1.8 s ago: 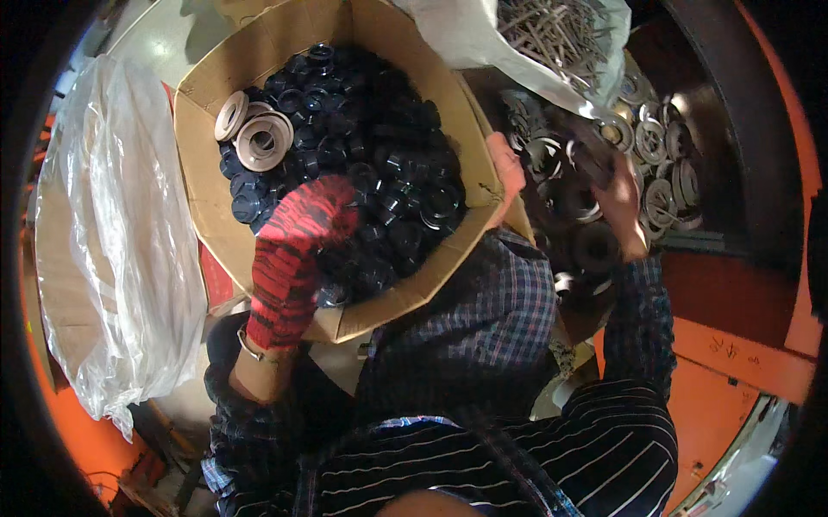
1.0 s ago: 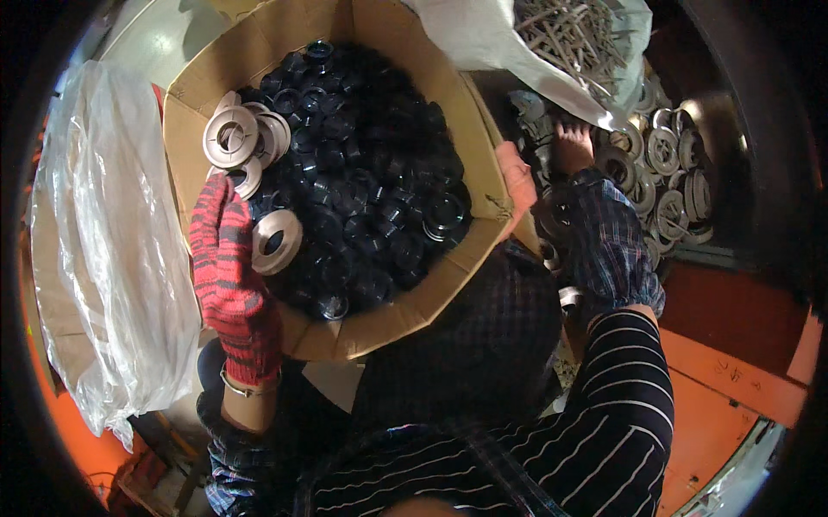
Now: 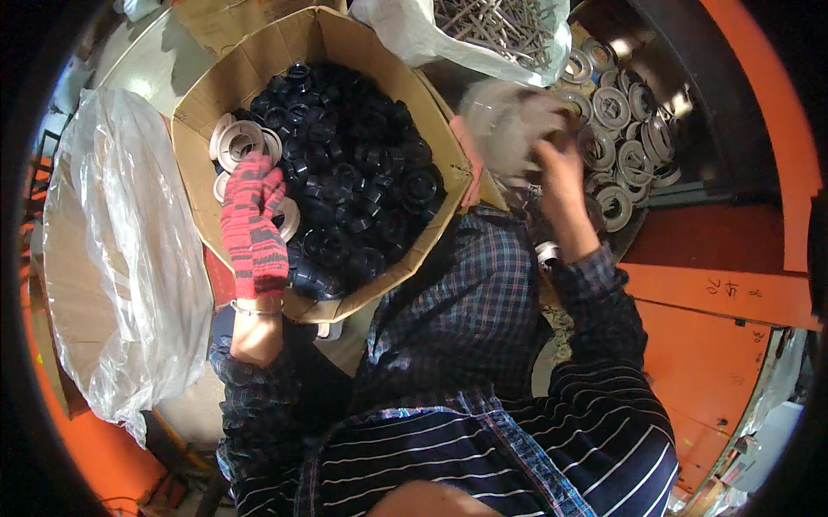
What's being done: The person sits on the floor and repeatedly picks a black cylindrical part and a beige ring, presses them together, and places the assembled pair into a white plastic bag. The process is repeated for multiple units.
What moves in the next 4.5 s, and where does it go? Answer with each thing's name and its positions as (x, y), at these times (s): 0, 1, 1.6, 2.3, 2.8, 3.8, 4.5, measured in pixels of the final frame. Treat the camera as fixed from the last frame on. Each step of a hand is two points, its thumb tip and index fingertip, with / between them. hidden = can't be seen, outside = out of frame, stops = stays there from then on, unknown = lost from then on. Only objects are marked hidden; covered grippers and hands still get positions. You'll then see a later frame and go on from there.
bunch of beige rings: (512, 123) (264, 166) (264, 166) (264, 166) hidden hidden hidden
bunch of beige rings: hidden hidden hidden (592, 185) (230, 130) stops
bunch of beige rings: hidden hidden hidden hidden hidden (574, 194) (256, 134)
left hand: (246, 177)/(255, 159) (217, 196)/(210, 173) (216, 183)/(226, 166) (237, 170)/(251, 152) (225, 174)/(234, 157) (252, 171)/(269, 153) (257, 173)/(274, 154)
right hand: (525, 138)/(536, 118) (476, 153)/(467, 133) (477, 154)/(479, 136) (597, 181)/(595, 177) (502, 138)/(510, 139) (562, 210)/(561, 203) (490, 190)/(486, 192)

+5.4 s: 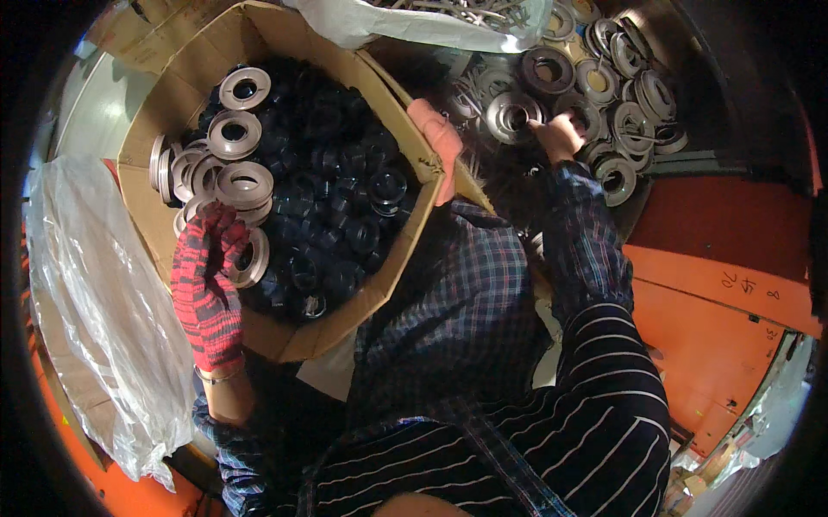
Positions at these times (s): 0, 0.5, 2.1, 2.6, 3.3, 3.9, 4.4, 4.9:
bunch of beige rings: hidden (555, 135) (561, 119) (456, 77) (250, 172) (250, 172) hidden hidden
bunch of beige rings: hidden hidden hidden hidden (547, 84) (598, 127) (307, 150) (224, 182)
left hand: (211, 250)/(213, 209) (204, 234)/(214, 201) (211, 230)/(225, 204) (202, 224)/(215, 197) (199, 260)/(194, 222) (196, 245)/(196, 212) (159, 258)/(154, 233) (186, 261)/(173, 225)
right hand: (535, 119)/(565, 119) (528, 142)/(560, 133) (556, 143)/(555, 133) (533, 159)/(525, 101) (551, 85)/(575, 86) (591, 143)/(587, 137) (491, 132)/(490, 92) (470, 129)/(492, 114)

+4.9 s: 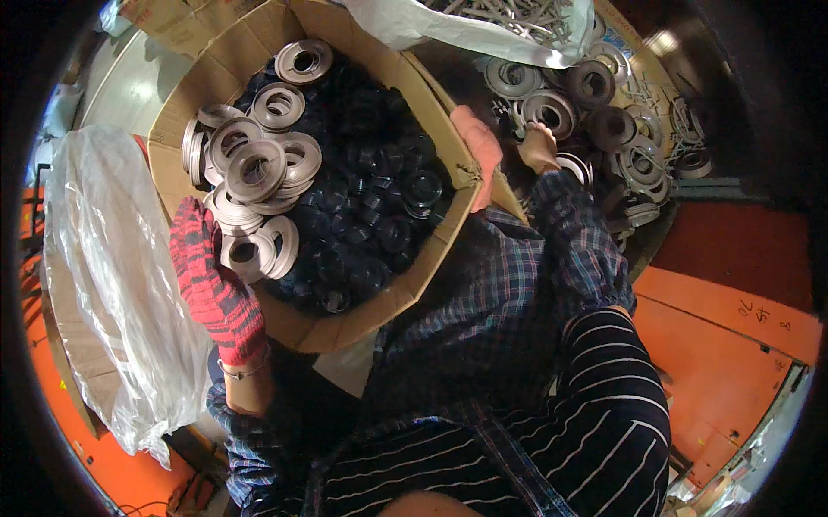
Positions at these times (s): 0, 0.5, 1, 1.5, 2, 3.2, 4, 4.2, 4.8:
bunch of beige rings: hidden hidden (545, 143) (608, 182) (571, 137) (292, 149) stops
bunch of beige rings: hidden hidden hidden hidden hidden (661, 212) (257, 109) stops
bunch of beige rings: hidden hidden hidden hidden hidden hidden (623, 171) (621, 167) (643, 224)
left hand: (215, 243)/(205, 205) (229, 246)/(225, 200) (196, 223)/(200, 196) (196, 212)/(209, 186) (198, 201)/(211, 177) (198, 204)/(211, 177) (194, 210)/(204, 187) (201, 209)/(214, 186) (203, 205)/(219, 178)
right hand: (505, 139)/(527, 127) (510, 133)/(519, 128) (546, 138)/(553, 119) (611, 186)/(614, 186) (600, 182)/(586, 156) (673, 206)/(666, 198) (577, 179)/(604, 144) (592, 168)/(602, 145) (638, 200)/(639, 185)

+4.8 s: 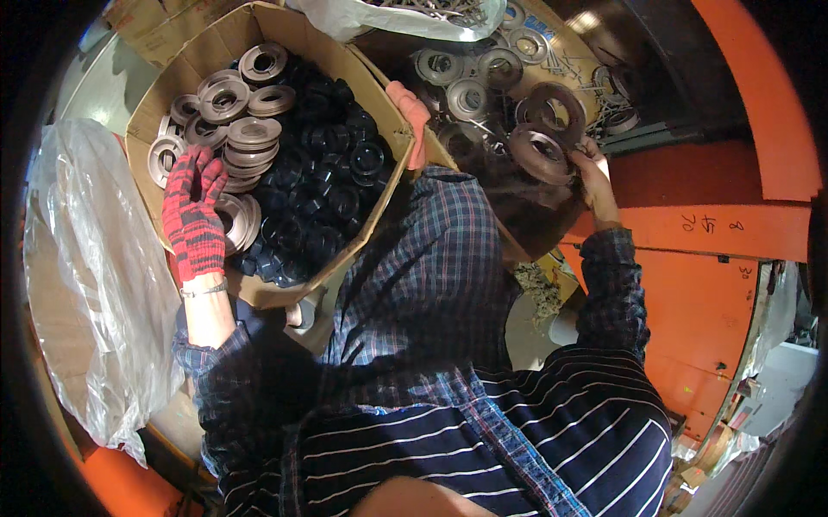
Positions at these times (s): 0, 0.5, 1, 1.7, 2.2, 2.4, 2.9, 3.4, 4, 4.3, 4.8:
bunch of beige rings: (546, 133) (527, 177) (536, 164) (257, 84) (257, 84) (257, 84) (257, 84) hidden hidden hidden hidden
bunch of beige rings: hidden hidden hidden (540, 163) (533, 156) (547, 166) (514, 112) (195, 96) (195, 96) hidden hidden
bunch of beige rings: hidden hidden hidden hidden hidden hidden hidden (453, 144) (526, 125) (227, 104) (264, 80)
left hand: (180, 169)/(193, 151) (183, 162)/(200, 143) (187, 161)/(204, 144) (182, 165)/(198, 148) (191, 166)/(204, 153) (194, 163)/(207, 147) (193, 164)/(207, 147) (195, 162)/(209, 145) (197, 160)/(211, 145) (191, 169)/(206, 153) (218, 191)/(219, 156)
right hand: (565, 151)/(565, 140) (545, 164)/(547, 158) (536, 168)/(535, 163) (517, 201)/(516, 185) (541, 156)/(558, 148) (555, 161)/(576, 155) (544, 120)/(543, 109) (442, 166)/(439, 140) (532, 115)/(526, 106) (473, 104)/(485, 84) (458, 126)/(467, 109)

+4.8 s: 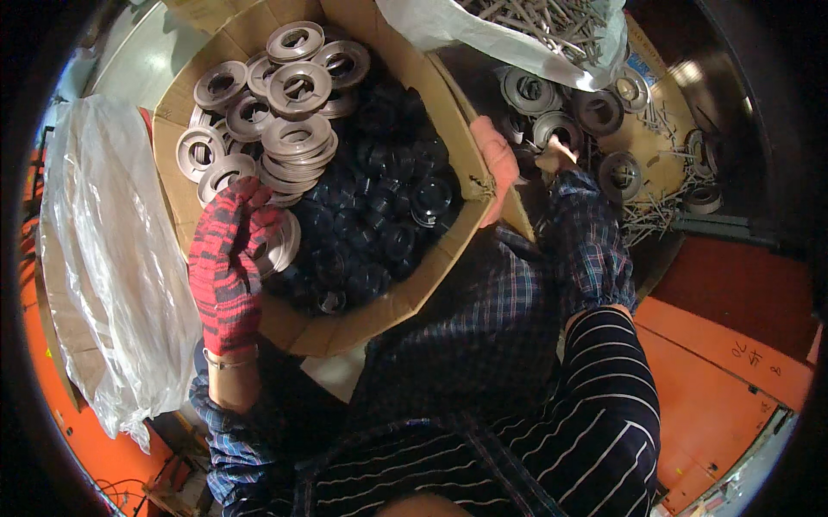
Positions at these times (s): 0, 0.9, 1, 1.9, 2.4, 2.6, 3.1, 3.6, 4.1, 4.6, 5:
bunch of beige rings: (558, 133) (656, 246) (662, 252) (316, 241) (316, 241) (316, 241) (316, 241) (316, 241) hidden hidden hidden
bunch of beige rings: hidden hidden hidden (528, 176) (615, 178) (605, 177) (551, 142) (589, 191) (323, 241) stops
bunch of beige rings: hidden hidden hidden hidden hidden hidden hidden hidden hidden (533, 96) (547, 151)
left hand: (246, 234)/(249, 188) (230, 191)/(249, 166) (229, 191)/(249, 165) (223, 213)/(233, 177) (244, 229)/(247, 185) (245, 232)/(249, 190) (255, 234)/(260, 197) (259, 241)/(261, 195) (245, 229)/(250, 193) (239, 236)/(258, 201) (248, 238)/(259, 196)
right hand: (534, 158)/(546, 141) (665, 230)/(648, 207) (677, 240)/(655, 205) (523, 188)/(524, 172) (624, 179)/(638, 176) (614, 180)/(627, 172) (554, 139)/(561, 144) (597, 193)/(606, 181) (527, 137)/(522, 124) (517, 100)/(520, 87) (558, 166)/(574, 140)

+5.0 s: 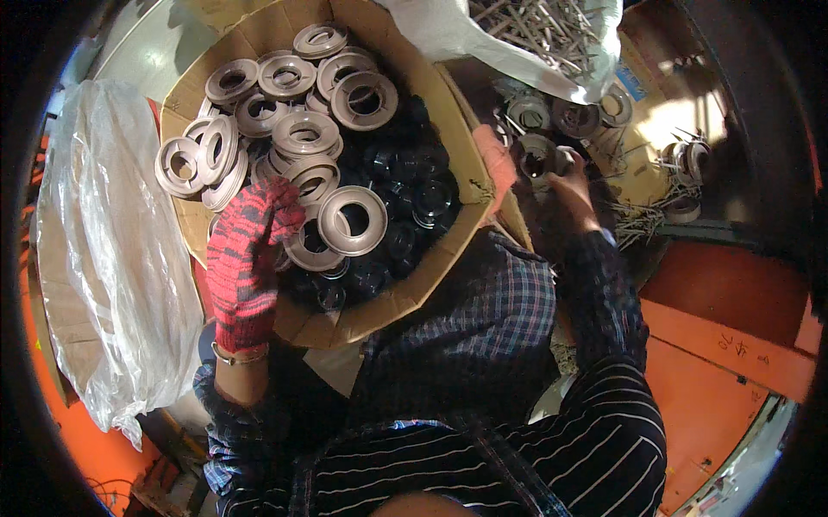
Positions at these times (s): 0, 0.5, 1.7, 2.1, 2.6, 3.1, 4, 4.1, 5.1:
bunch of beige rings: (540, 159) (625, 223) (349, 144) (349, 144) (349, 144) (349, 144) hidden hidden hidden
bunch of beige rings: hidden hidden (551, 138) (588, 170) (616, 248) (291, 99) hidden hidden hidden
bunch of beige rings: hidden hidden hidden hidden (551, 175) (541, 160) (398, 94) (339, 95) (327, 118)
beige ring: hidden hidden hidden hidden hidden hidden (577, 253) (577, 253) (582, 196)
left hand: (266, 225)/(277, 186) (251, 196)/(270, 174) (274, 215)/(288, 193) (277, 231)/(276, 190) (247, 194)/(268, 173) (235, 200)/(244, 170) (238, 183)/(258, 163) (237, 183)/(256, 163) (246, 199)/(264, 175)
right hand: (550, 173)/(566, 149) (628, 223)/(622, 220) (544, 119)/(562, 101) (582, 188)/(586, 179) (620, 230)/(619, 224) (534, 179)/(557, 149) (635, 186)/(624, 158) (616, 187)/(609, 165) (569, 203)/(572, 192)

